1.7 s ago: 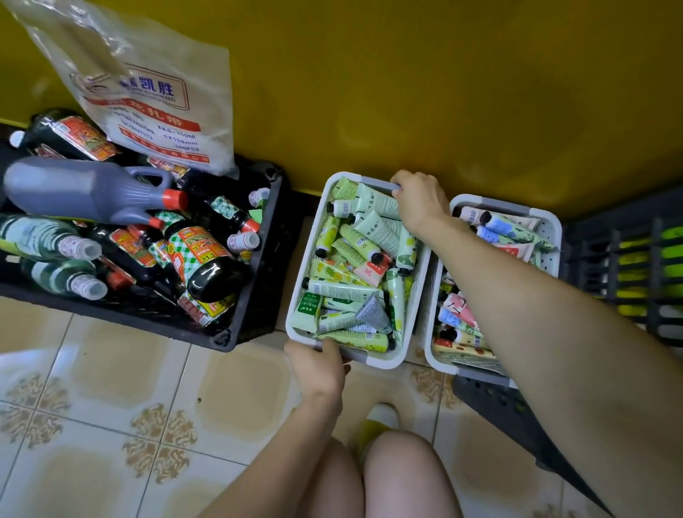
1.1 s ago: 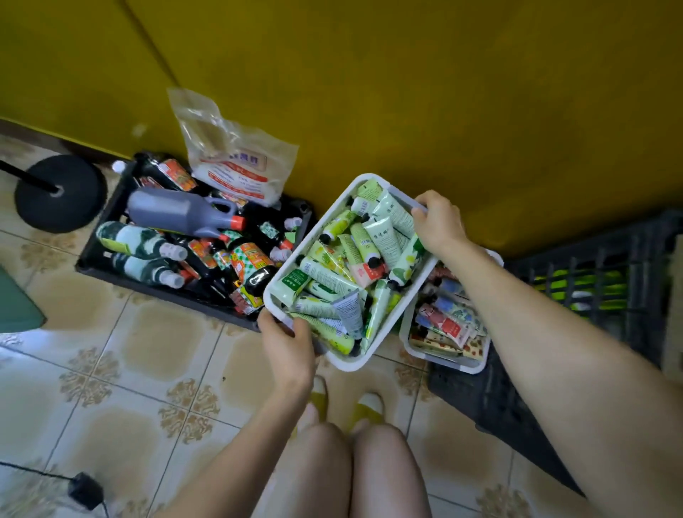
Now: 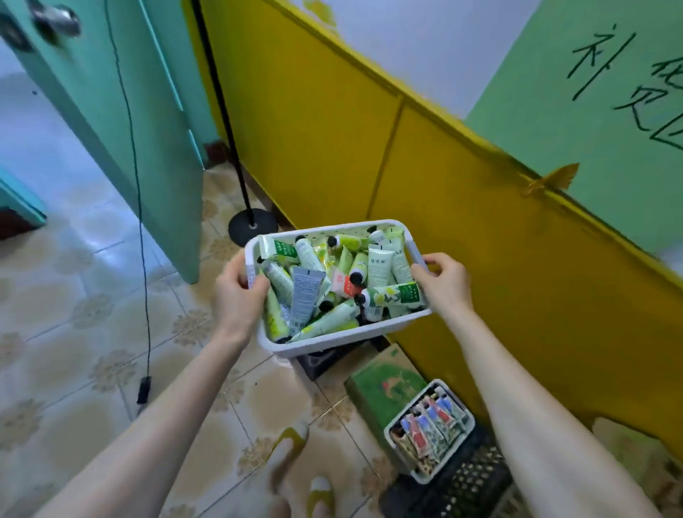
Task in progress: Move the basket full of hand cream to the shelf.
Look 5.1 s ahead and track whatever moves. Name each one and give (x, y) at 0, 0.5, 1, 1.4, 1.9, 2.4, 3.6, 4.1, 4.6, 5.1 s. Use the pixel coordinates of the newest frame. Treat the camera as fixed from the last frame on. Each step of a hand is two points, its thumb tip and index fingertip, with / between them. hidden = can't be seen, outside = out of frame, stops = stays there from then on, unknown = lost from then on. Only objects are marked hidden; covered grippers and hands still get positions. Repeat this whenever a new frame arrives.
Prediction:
white basket of green hand cream tubes: (337, 286) (145, 368) outside hidden hidden hidden hidden hidden hidden hidden
left hand: (262, 278)/(268, 248) outside unknown
right hand: (414, 263)/(414, 259) (241, 284)/(245, 276) outside outside unknown

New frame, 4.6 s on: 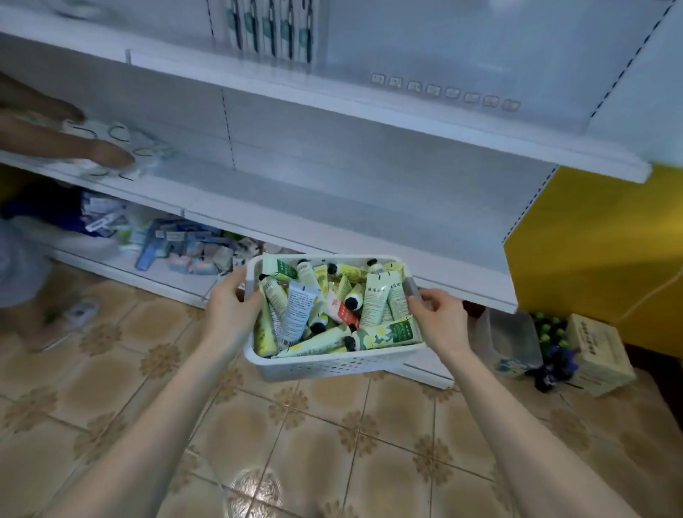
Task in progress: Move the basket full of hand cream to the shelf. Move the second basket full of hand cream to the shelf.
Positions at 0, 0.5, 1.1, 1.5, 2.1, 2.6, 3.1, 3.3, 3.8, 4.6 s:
white basket of green hand cream tubes: (333, 314) (295, 214) (306, 184) (316, 195) (327, 208) (328, 212) (328, 213) (328, 213) (325, 208) (325, 208)
left hand: (255, 290)/(248, 266) (244, 196)/(240, 181) (268, 165)/(272, 156) (284, 181)/(288, 173) (300, 192)/(301, 185) (302, 198)/(304, 194) (302, 202)/(299, 199) (302, 203)/(299, 200) (303, 186)/(302, 184) (338, 187)/(343, 188)
right hand: (411, 298)/(411, 298) (353, 210)/(355, 213) (353, 192)/(356, 194) (356, 201)/(359, 204) (362, 213)/(364, 216) (362, 215)/(364, 220) (362, 217)/(365, 220) (363, 217)/(365, 221) (363, 196)/(371, 197) (395, 209)/(406, 218)

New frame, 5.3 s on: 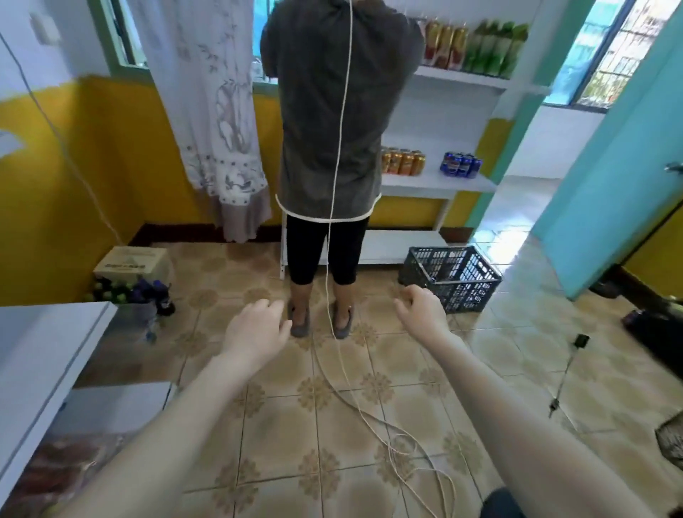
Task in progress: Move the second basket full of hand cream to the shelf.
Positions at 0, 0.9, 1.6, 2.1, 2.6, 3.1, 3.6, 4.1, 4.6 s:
left hand: (290, 310)/(282, 297) (480, 239)/(477, 237) (612, 239)/(611, 239) outside outside outside outside outside outside
right hand: (397, 298)/(404, 290) (563, 289)/(575, 292) outside outside outside outside outside outside outside

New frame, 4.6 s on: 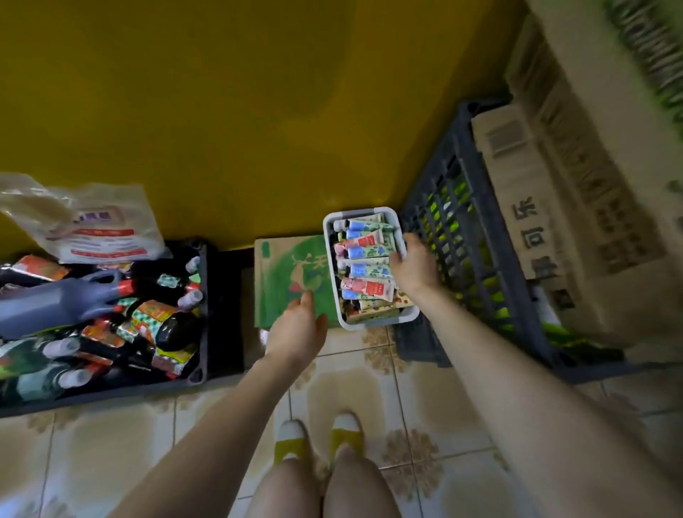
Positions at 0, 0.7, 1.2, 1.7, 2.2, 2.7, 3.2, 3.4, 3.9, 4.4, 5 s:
white basket of pink and blue hand cream tubes: (369, 268) (369, 269) (362, 276) (323, 280) (75, 186) hidden hidden hidden hidden hidden hidden
left hand: (322, 309)/(306, 282) (331, 271)/(325, 263) (322, 273)/(322, 269) (269, 276)/(264, 260) outside unknown
right hand: (393, 248)/(401, 234) (409, 257)/(409, 252) (395, 260)/(399, 259) (367, 255)/(368, 266) (192, 68)/(227, 103) unknown

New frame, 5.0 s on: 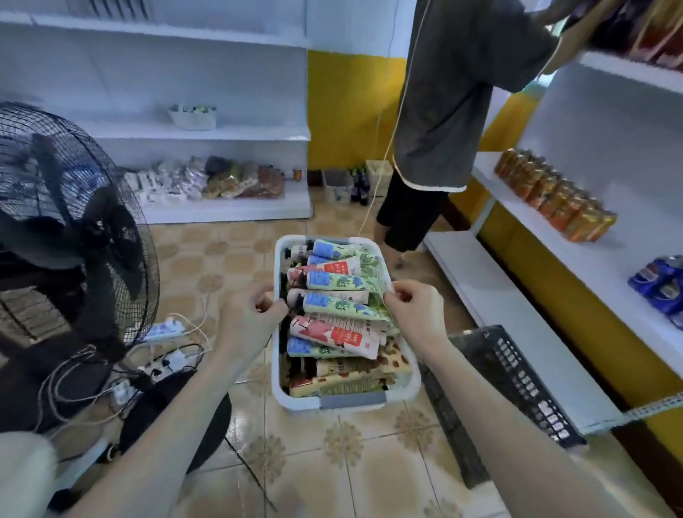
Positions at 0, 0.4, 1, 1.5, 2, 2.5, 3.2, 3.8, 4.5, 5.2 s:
white basket of pink and blue hand cream tubes: (343, 321) (314, 234) (284, 148) (240, 113) (200, 93) (198, 76) (208, 73) (230, 92) (240, 111) (242, 117)
left hand: (281, 300)/(292, 288) (269, 220)/(275, 211) (252, 137)/(257, 127) (211, 105)/(211, 99) (171, 79)/(169, 78) (175, 67)/(178, 64) (190, 66)/(192, 60) (213, 86)/(213, 84) (225, 108)/(226, 108) (227, 112)/(228, 113)
right hand: (389, 292)/(394, 306) (348, 214)/(351, 223) (308, 138)/(311, 145) (260, 105)/(262, 107) (220, 85)/(223, 91) (217, 73)/(219, 74) (227, 74)/(226, 73) (245, 89)/(247, 92) (254, 109)/(253, 108) (255, 113)/(255, 118)

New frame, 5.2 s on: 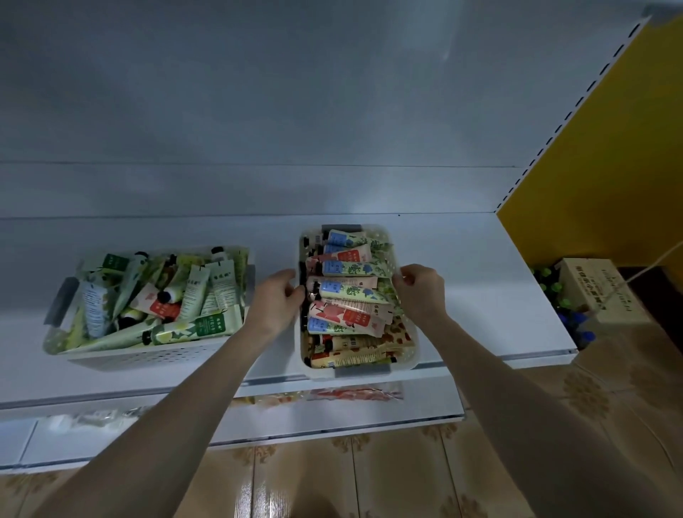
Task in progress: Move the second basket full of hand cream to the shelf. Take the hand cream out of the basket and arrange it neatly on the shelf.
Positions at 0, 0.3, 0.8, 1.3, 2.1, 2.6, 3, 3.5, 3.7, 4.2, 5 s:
white basket of pink and blue hand cream tubes: (353, 300) (352, 297) (359, 293) (354, 298) (363, 286) (371, 295) (370, 297) stops
left hand: (299, 284)/(301, 282) (311, 265)/(311, 258) (303, 315)/(282, 310) (313, 333)/(291, 314) (318, 327)/(306, 312) (304, 315)/(304, 297) (304, 320)/(304, 302) (296, 321)/(297, 312) (333, 283)/(308, 291) (379, 302)/(343, 296) (350, 305)/(340, 299)
right hand: (399, 274)/(397, 285) (412, 284)/(409, 299) (408, 280)/(412, 285) (403, 310)/(405, 319) (428, 298)/(435, 290) (421, 324)/(443, 321) (419, 323)/(455, 304) (423, 325)/(450, 310) (432, 299)/(443, 299) (407, 300)/(418, 292) (410, 291)/(419, 291)

